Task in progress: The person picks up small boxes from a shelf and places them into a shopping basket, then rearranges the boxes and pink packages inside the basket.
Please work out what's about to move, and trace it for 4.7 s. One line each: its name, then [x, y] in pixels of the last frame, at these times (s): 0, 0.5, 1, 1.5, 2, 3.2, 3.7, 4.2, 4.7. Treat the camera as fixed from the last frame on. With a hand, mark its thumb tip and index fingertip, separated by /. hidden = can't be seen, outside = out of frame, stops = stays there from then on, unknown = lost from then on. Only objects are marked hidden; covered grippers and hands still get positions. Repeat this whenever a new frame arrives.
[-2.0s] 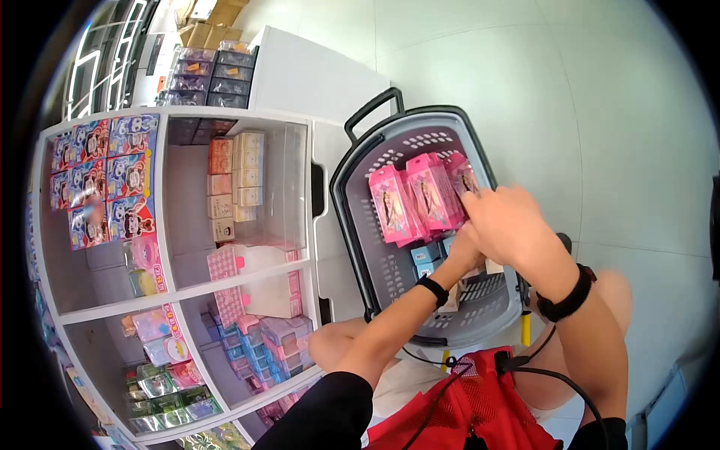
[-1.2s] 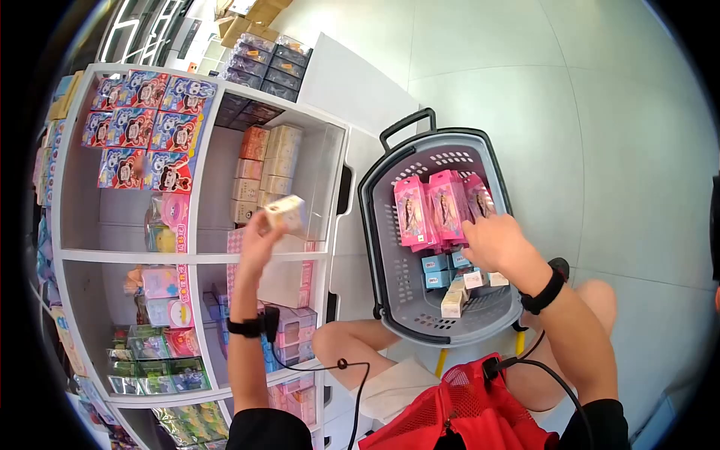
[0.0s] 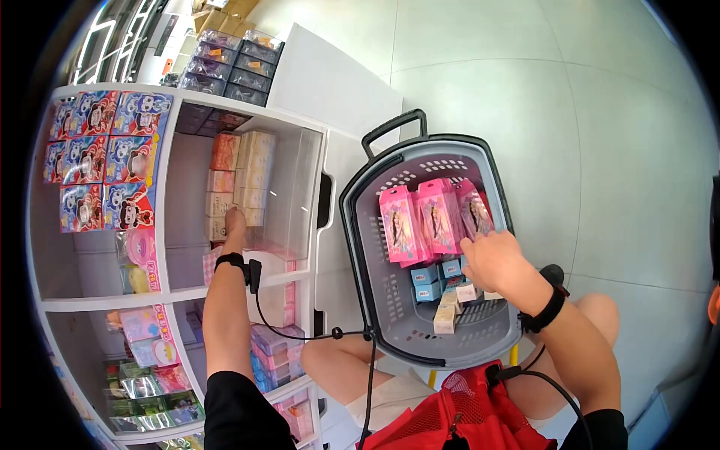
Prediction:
small cream box: [466, 292] [466, 292] [466, 292] [466, 292] hidden [230, 233] [232, 234] [245, 237] [253, 237]
left hand: [238, 207]/[243, 206] [238, 211]/[235, 215] [223, 198]/[231, 205] [452, 292]/[457, 269] [467, 294]/[466, 277] [220, 228]/[213, 215] [223, 234]/[220, 224] [236, 237]/[233, 236] [241, 238]/[240, 237]
right hand: [468, 265]/[474, 249] [469, 266]/[474, 249] [470, 266]/[475, 250] [481, 246]/[481, 240] [485, 255]/[484, 245] [470, 254]/[467, 242] [455, 260]/[460, 244] stops

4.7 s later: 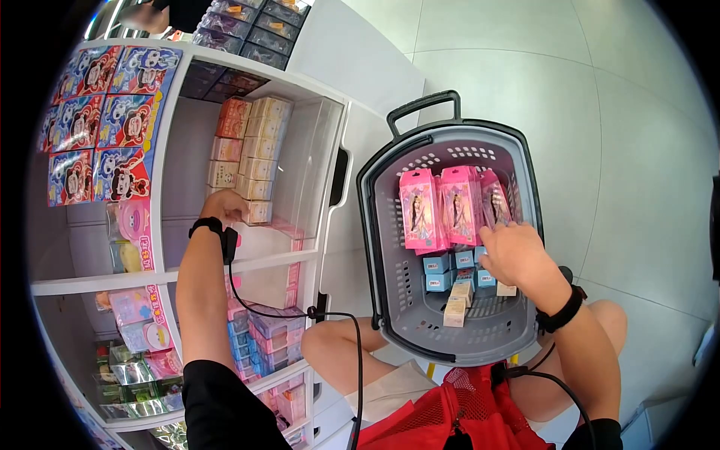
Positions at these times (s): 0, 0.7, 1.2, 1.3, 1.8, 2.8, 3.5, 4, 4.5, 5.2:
small cream box: [506, 289] [506, 289] [506, 289] [506, 289] [506, 289] [349, 267] [231, 194] [251, 210] [257, 211] [258, 211]
left hand: [245, 212]/[244, 211] [244, 204]/[238, 197] [236, 189]/[228, 181] [229, 186]/[226, 180] [472, 284]/[477, 272] [341, 271]/[332, 250] [226, 200]/[216, 178] [243, 211]/[231, 197] [243, 196]/[240, 196] [245, 195]/[247, 199]
right hand: [484, 255]/[492, 237] [485, 253]/[493, 236] [488, 253]/[494, 237] [492, 252]/[492, 236] [508, 252]/[507, 241] [483, 263]/[490, 243] [484, 264]/[490, 244] [487, 260]/[493, 239] [485, 260]/[494, 239] [489, 258]/[499, 239]

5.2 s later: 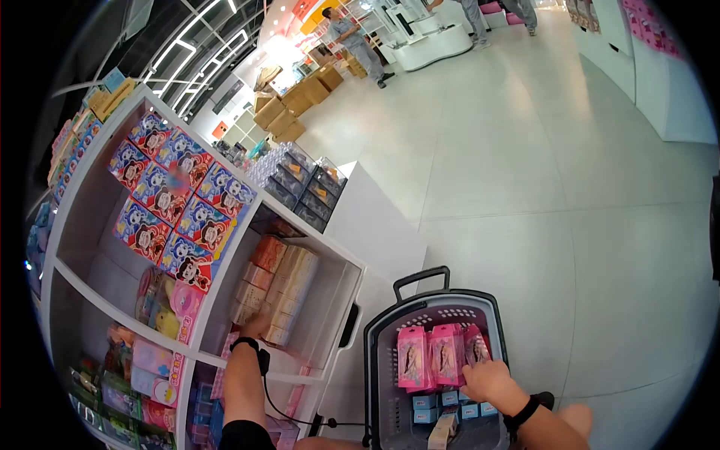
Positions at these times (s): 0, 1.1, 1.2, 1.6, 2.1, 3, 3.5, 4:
left hand: [267, 319]/[267, 322] [270, 302]/[261, 303] [272, 301]/[262, 301] [273, 295]/[267, 303] [267, 289]/[268, 298] [265, 280]/[263, 281] [328, 432]/[328, 424] outside
right hand: [464, 388]/[473, 374] [466, 386]/[473, 373] [467, 385]/[474, 373] [465, 385]/[472, 373] [466, 384]/[472, 372] [464, 384]/[471, 372] [465, 385]/[473, 372] [436, 437]/[444, 417]

